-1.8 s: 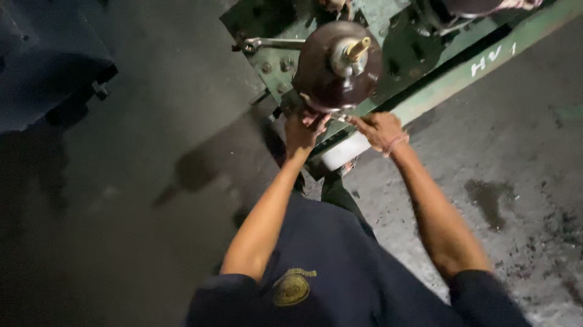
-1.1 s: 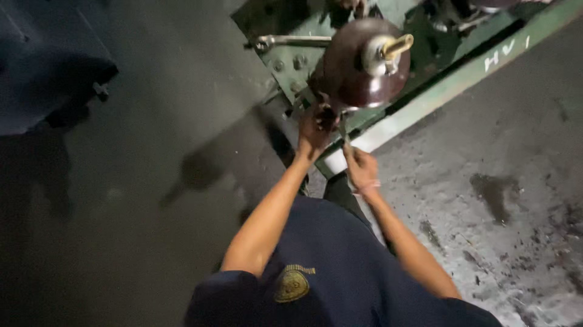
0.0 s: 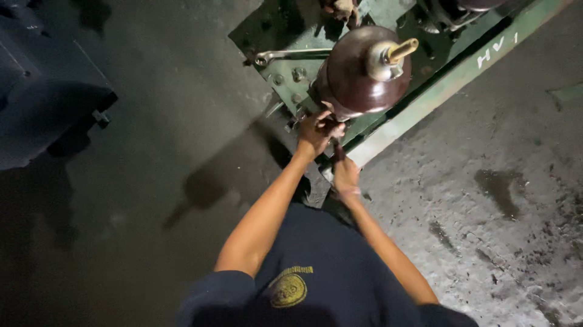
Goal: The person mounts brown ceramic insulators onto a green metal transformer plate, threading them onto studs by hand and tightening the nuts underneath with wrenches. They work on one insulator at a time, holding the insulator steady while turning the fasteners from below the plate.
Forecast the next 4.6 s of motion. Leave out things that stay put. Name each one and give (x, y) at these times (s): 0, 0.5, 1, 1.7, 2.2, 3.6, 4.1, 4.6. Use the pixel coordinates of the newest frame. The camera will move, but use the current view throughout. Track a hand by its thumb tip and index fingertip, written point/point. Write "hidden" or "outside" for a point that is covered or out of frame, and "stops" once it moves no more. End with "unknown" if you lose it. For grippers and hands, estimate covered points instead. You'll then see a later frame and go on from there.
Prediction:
small silver open-end wrench: (338, 148) (336, 143) (364, 141) (367, 142) (340, 130) (459, 151) (462, 159) (464, 146)
left hand: (346, 121)/(343, 113) (348, 119)/(341, 108) (351, 118)/(346, 108) (351, 116)/(347, 111) (348, 111)/(341, 106) (307, 104)/(293, 102) (302, 101)/(291, 102) (300, 98)/(289, 102)
right hand: (341, 142)/(332, 157) (335, 132)/(320, 134) (364, 133)/(364, 133) (366, 137)/(365, 135) (322, 130)/(330, 106) (454, 141)/(455, 155) (457, 148)/(456, 157) (459, 141)/(462, 156)

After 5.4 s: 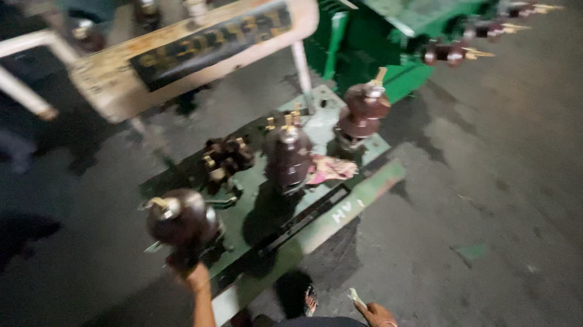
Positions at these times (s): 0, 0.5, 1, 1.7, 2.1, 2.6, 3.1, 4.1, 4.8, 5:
small silver open-end wrench: (362, 303) hidden hidden (362, 280) (412, 86) (335, 178) (334, 215) (332, 280) stops
left hand: (189, 244)/(168, 240) (187, 239)/(177, 229) (188, 236)/(176, 227) (192, 252)/(181, 245) (185, 247)/(174, 238) (188, 244)/(182, 238) (190, 247)/(184, 239) (186, 254)/(171, 252) (189, 252)/(181, 242) (189, 256)/(174, 247)

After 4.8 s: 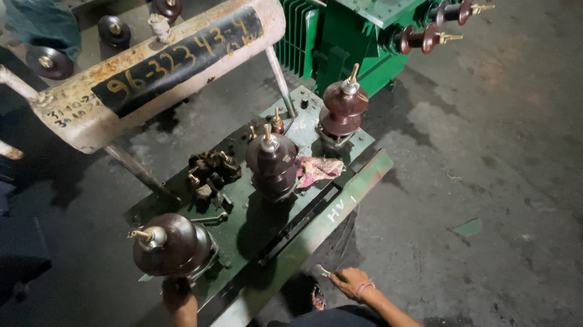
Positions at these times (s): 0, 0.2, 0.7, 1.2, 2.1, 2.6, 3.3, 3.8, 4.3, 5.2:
small silver open-end wrench: (332, 276) (335, 277) (334, 279) (333, 282) (335, 281) (344, 281) outside outside (330, 282) (344, 284)
left hand: (187, 269)/(178, 260) (188, 273)/(171, 266) (189, 270)/(177, 266) (187, 275)/(170, 268) (185, 273)/(174, 268) (191, 269)/(176, 264) (175, 265)/(154, 257) (199, 253)/(188, 247) (205, 257)/(186, 248) (200, 261)/(185, 254)
right hand: (329, 276)/(337, 281) (331, 277)/(341, 282) (331, 280)/(341, 284) (331, 284)/(341, 288) (331, 282)/(343, 286) (340, 281)/(347, 283) outside outside (322, 283)/(329, 287) (336, 284)/(346, 289)

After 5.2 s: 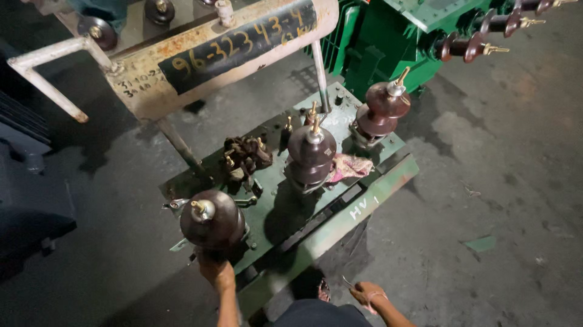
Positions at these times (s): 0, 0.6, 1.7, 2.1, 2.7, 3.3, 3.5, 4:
small silver open-end wrench: (353, 287) (353, 288) (362, 287) (372, 284) (355, 279) (252, 271) (239, 266) hidden
left hand: (218, 246)/(204, 238) (220, 245)/(204, 238) (219, 246)/(206, 241) (217, 245)/(199, 238) (221, 249)/(212, 243) (224, 242)/(212, 234) (232, 240)/(216, 232) (228, 241)/(225, 232)
right hand: (344, 286)/(354, 292) (346, 288)/(355, 295) (355, 287)/(363, 294) (362, 284)/(371, 289) (344, 278)/(352, 283) (246, 269)/(248, 278) (234, 267)/(232, 258) (210, 255)/(206, 264)

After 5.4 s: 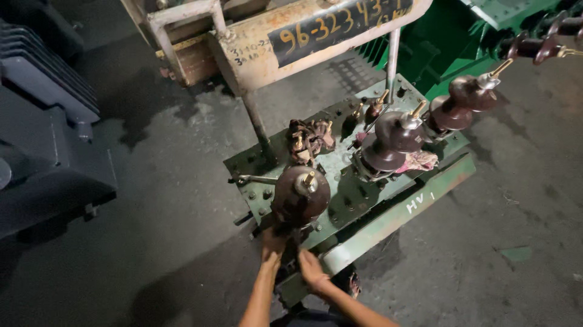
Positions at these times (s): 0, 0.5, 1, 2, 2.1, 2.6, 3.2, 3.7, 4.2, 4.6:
small silver open-end wrench: (299, 247) (297, 246) (300, 245) (306, 235) (324, 235) (306, 237) (321, 238) (311, 243) (302, 247) (299, 253)
right hand: (293, 242)/(292, 248) (289, 245)/(288, 251) (296, 240)/(294, 240) (305, 227)/(306, 232) (312, 230)/(315, 235) (293, 232)/(295, 236) (314, 226)/(310, 220) (290, 230)/(293, 235) (291, 231)/(289, 236) (287, 239)/(283, 241)

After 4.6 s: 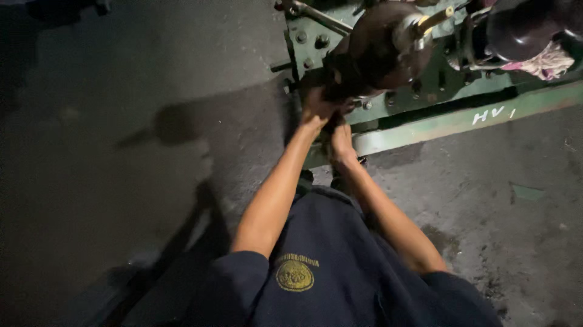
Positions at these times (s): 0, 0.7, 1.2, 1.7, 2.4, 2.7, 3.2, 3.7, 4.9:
small silver open-end wrench: (340, 122) (342, 122) (343, 122) (371, 138) (385, 160) (388, 162) (420, 148) (438, 139) (433, 145)
left hand: (356, 90)/(353, 77) (351, 84)/(352, 64) (364, 86)/(360, 69) (357, 96)/(345, 76) (358, 89)/(352, 72) (355, 93)/(348, 77) (341, 94)/(335, 73) (340, 88)/(333, 74) (335, 87)/(327, 68)
right hand: (332, 101)/(325, 102) (338, 97)/(315, 113) (339, 102)/(330, 102) (372, 133)/(370, 141) (383, 155)/(378, 169) (384, 161)/(385, 167) (419, 147)/(421, 160) (435, 140)/(441, 151) (427, 146)/(437, 154)

